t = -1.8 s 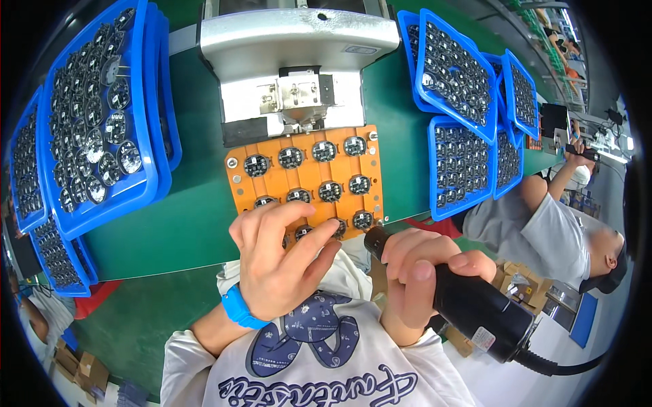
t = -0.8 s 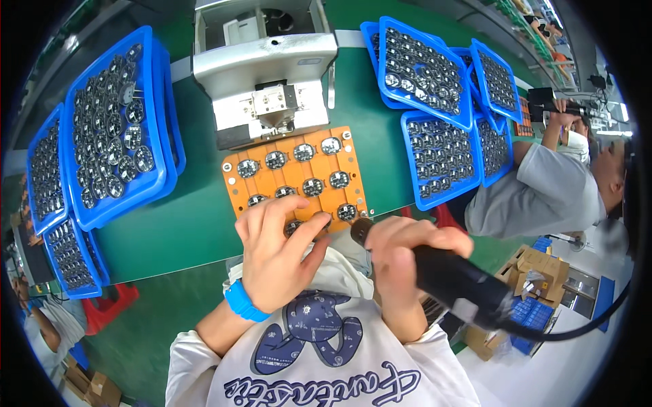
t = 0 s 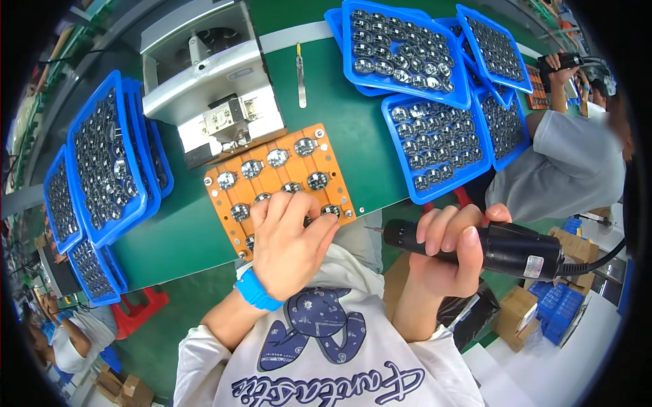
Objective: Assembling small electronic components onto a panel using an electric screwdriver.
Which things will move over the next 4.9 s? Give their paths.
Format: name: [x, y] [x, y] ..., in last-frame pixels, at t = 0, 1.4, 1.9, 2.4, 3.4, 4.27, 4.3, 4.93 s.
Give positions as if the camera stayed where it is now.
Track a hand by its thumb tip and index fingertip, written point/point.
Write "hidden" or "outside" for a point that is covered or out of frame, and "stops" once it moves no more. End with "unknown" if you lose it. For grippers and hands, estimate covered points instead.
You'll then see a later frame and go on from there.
black electric screwdriver: [479, 245] [475, 237] [473, 234] [474, 228] [384, 204] [387, 203] [392, 203] [404, 195]
orange panel with twelve round components: [279, 191] [279, 191] [279, 191] [279, 191] [282, 205] [70, 90] [84, 79] [135, 68]
left hand: [328, 234]/[331, 221] [305, 216]/[306, 203] [318, 202]/[318, 187] [312, 205]/[314, 187] [228, 230]/[245, 211] [51, 103]/[55, 88] [61, 94]/[65, 78] [102, 76]/[119, 67]
right hand: [471, 236]/[497, 197] [463, 228]/[487, 193] [460, 224]/[483, 191] [463, 219]/[482, 184] [363, 220]/[369, 179] [368, 209]/[375, 174] [372, 208]/[379, 175] [382, 197]/[393, 166]

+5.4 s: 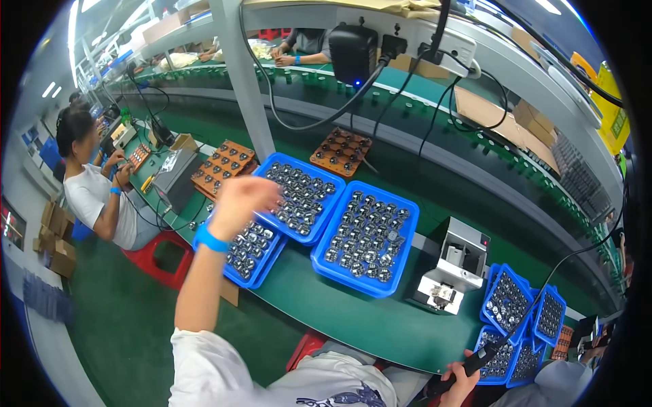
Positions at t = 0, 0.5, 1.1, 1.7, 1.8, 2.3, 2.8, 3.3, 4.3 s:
black electric screwdriver: [469, 366] [461, 369] [461, 364] [457, 366] [455, 368] [442, 389] [438, 392] [464, 387] [462, 365]
orange panel with twelve round components: [223, 168] [224, 168] [221, 165] [262, 285] [271, 297] [364, 344] [394, 360] [407, 351] [416, 342]
left hand: [271, 189]/[276, 189] [204, 181]/[205, 185] [205, 180]/[206, 175] [222, 313]/[224, 284] [233, 327]/[235, 298] [350, 382]/[353, 358] [372, 403]/[397, 384] [407, 392]/[416, 389] [383, 351]/[382, 318]
right hand: [456, 365]/[466, 354] [454, 363]/[465, 351] [453, 360]/[463, 349] [447, 364]/[461, 348] [445, 364]/[459, 349] [432, 385]/[442, 371] [427, 386]/[439, 378] [449, 383]/[464, 374] [446, 365]/[464, 347]

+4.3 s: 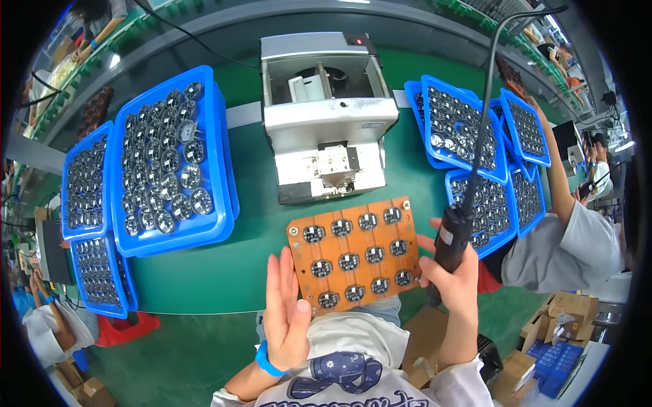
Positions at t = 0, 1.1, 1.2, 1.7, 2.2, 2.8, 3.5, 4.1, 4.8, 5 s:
black electric screwdriver: [448, 250] [487, 177] [487, 179] [519, 219] [558, 189] [449, 106] [437, 183] [374, 213] [361, 217] [377, 216]
left hand: [306, 303]/[273, 255] [320, 275]/[306, 248] [319, 271]/[306, 245] [346, 239]/[342, 219] [342, 78]/[319, 74] [313, 298]/[279, 252] [333, 315]/[296, 253] [332, 278]/[318, 237] [326, 272]/[318, 237] [321, 270]/[314, 234]
right hand: [424, 262]/[436, 222] [457, 153]/[483, 102] [458, 154]/[484, 105] [546, 206]/[558, 148] [612, 214]/[567, 101] unknown

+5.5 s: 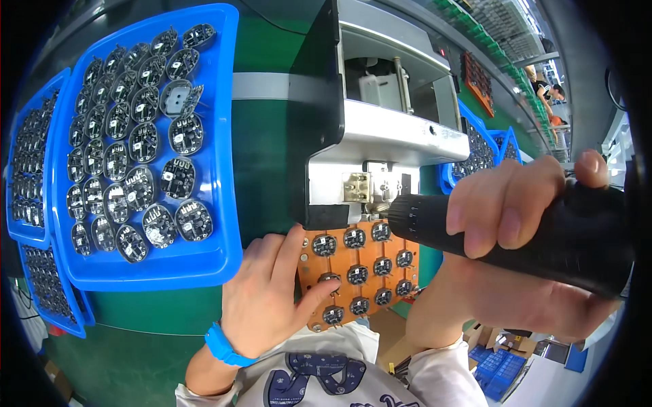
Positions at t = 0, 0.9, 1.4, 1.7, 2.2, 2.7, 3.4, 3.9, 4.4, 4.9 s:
black electric screwdriver: [514, 232] [431, 284] [426, 297] [483, 290] [493, 259] [443, 321] [443, 320] [501, 246] [491, 297] [498, 278]
left hand: [327, 283]/[299, 232] [313, 270]/[315, 243] [315, 265]/[318, 242] [314, 263]/[316, 240] [314, 297]/[302, 266] [319, 304]/[321, 280] [325, 304]/[326, 279] stops
right hand: [603, 327]/[595, 163] [500, 385]/[473, 235] [495, 395]/[455, 267] [557, 361]/[538, 257] [560, 368]/[552, 273] [485, 333]/[490, 300] [487, 375]/[468, 301] [582, 345]/[577, 249] [557, 361]/[557, 274] [577, 341]/[576, 258]

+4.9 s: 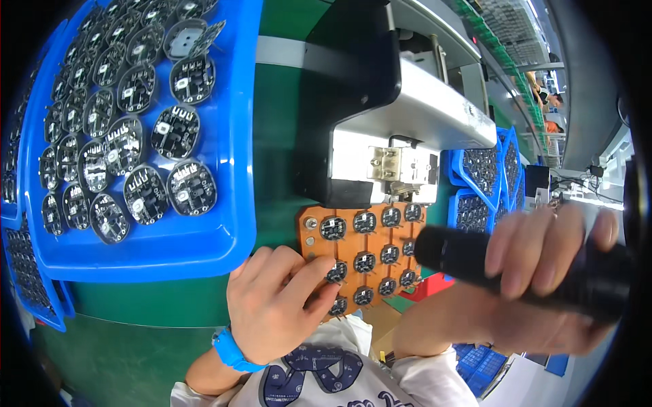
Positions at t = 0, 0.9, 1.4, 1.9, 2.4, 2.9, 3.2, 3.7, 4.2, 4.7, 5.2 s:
black electric screwdriver: [525, 267] [455, 328] [441, 347] [552, 230] [502, 333] [457, 349] [451, 351] [476, 347] [475, 356] [467, 357] [470, 359]
left hand: [322, 288]/[329, 265] [323, 289]/[329, 265] [321, 290]/[326, 265] [321, 319]/[300, 283] [335, 320]/[307, 309] [331, 318]/[329, 299] unknown
right hand: [598, 332]/[602, 246] [517, 404]/[526, 307] [439, 373]/[471, 338] unknown

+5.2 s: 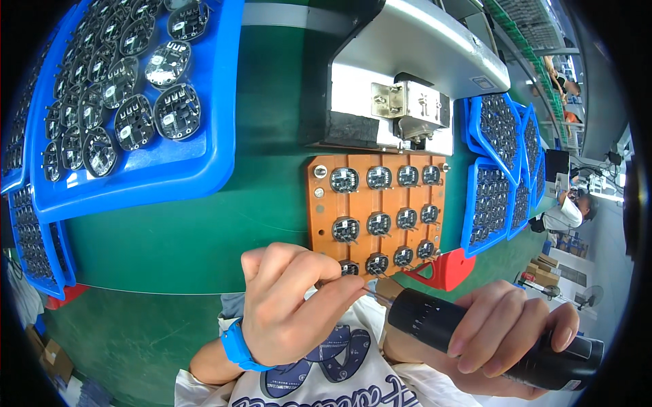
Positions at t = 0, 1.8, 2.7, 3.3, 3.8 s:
black electric screwdriver: [496, 339] [468, 329] [560, 265] [545, 286] [546, 276]
left hand: [340, 295]/[350, 280] [337, 291]/[339, 267] [320, 284]/[316, 253] [311, 263]/[296, 205] unknown
right hand: [556, 370]/[555, 332] outside/[531, 334] [546, 311]/[567, 211] [539, 300]/[563, 240] [546, 278]/[556, 254]

